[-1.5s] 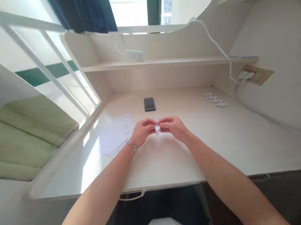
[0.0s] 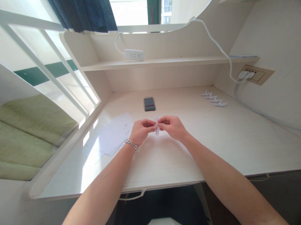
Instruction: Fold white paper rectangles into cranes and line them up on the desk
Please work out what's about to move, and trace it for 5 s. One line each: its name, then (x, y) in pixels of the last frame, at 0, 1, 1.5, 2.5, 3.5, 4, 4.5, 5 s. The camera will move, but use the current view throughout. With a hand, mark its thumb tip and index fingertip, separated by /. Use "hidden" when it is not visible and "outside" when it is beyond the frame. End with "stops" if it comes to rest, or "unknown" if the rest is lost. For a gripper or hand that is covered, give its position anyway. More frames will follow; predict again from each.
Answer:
right hand: (158, 125)/(158, 124) (158, 123)/(163, 119) (158, 124)/(162, 120) (158, 124)/(157, 124) (158, 125)/(158, 124) (157, 125)/(156, 124) (158, 124)/(157, 125) (159, 124)/(159, 126)

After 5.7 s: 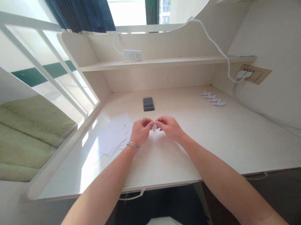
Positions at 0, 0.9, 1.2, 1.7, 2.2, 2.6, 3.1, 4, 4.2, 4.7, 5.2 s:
white paper crane: (155, 126) (155, 123) (155, 123) (154, 121) stops
left hand: (154, 122)/(154, 125) (153, 123)/(153, 123) (154, 122)/(154, 122) (155, 122)/(149, 119) (156, 122)/(154, 121) (154, 120)/(154, 120) (155, 122)/(154, 121) (157, 121)/(156, 122) stops
right hand: (156, 123)/(156, 125) (158, 123)/(156, 122) (156, 123)/(156, 123) (156, 122)/(156, 122) (156, 122)/(155, 121) (157, 121)/(155, 120) (157, 121)/(156, 121) (156, 121)/(161, 119) (155, 123)/(158, 118) (155, 123)/(161, 120) (158, 119)/(158, 119)

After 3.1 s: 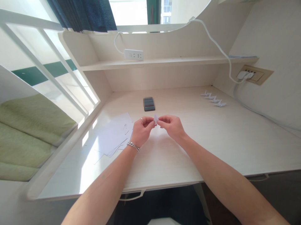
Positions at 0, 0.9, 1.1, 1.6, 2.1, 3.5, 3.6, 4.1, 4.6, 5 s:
white paper crane: (156, 121) (156, 121) (155, 120) (155, 121) (155, 121) (156, 127) (156, 127) (156, 127) (156, 126) (155, 123)
left hand: (156, 122)/(154, 121) (158, 121)/(157, 122) (156, 121)/(155, 123) (157, 122)/(156, 124) (155, 120)/(155, 123) (157, 123)/(158, 127) (158, 123)/(158, 128) (158, 124)/(158, 129) (158, 122)/(158, 126) (156, 120)/(155, 123)
right hand: (157, 121)/(157, 121) (157, 122)/(161, 119) (156, 123)/(159, 119) (156, 123)/(161, 120) (158, 119)/(158, 120) (159, 125)/(157, 127) (159, 125)/(157, 126) (160, 125)/(158, 128) (160, 123)/(156, 125) (157, 122)/(155, 123)

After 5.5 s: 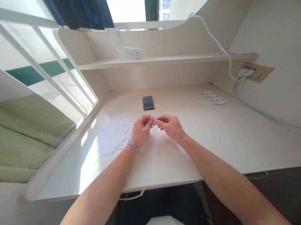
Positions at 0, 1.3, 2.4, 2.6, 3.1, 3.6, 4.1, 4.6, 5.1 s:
white paper crane: (153, 120) (156, 120) (156, 124) stops
left hand: (155, 119)/(154, 120) (156, 121)/(152, 117) (156, 122)/(154, 124) (154, 119)/(154, 123) (155, 123)/(152, 119) (155, 124)/(155, 127) (156, 123)/(155, 127) (155, 120)/(154, 126) (158, 123)/(156, 129)
right hand: (155, 120)/(156, 123) (157, 121)/(157, 124) (156, 123)/(156, 124) (157, 121)/(158, 122) (157, 122)/(157, 123) (158, 125)/(158, 125) (158, 124)/(159, 129) stops

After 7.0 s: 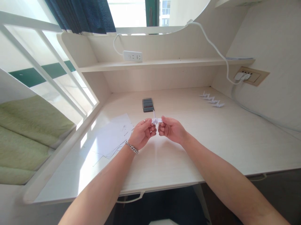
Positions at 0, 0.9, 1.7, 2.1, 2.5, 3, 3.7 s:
white paper crane: (156, 121) (157, 121) (157, 120) (158, 121) (156, 118) (157, 119) (163, 118)
left hand: (153, 119)/(151, 126) (154, 120)/(151, 125) (152, 119)/(149, 124) (151, 118)/(151, 125) (152, 119)/(150, 125) (154, 121)/(152, 125) (154, 127)/(154, 130)

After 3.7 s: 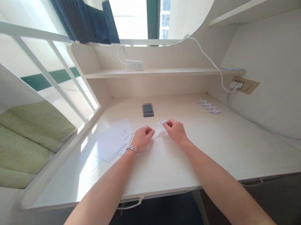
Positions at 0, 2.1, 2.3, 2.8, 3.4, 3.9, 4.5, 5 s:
white paper crane: (162, 123) (219, 112) (219, 112) (218, 112) (219, 113) (219, 116) stops
right hand: (165, 124)/(165, 127) (221, 113)/(221, 114) (221, 113)/(221, 114) (221, 113)/(221, 114) (220, 115)/(222, 115) (205, 122)/(204, 122) (159, 126)/(159, 128) (158, 130)/(158, 132)

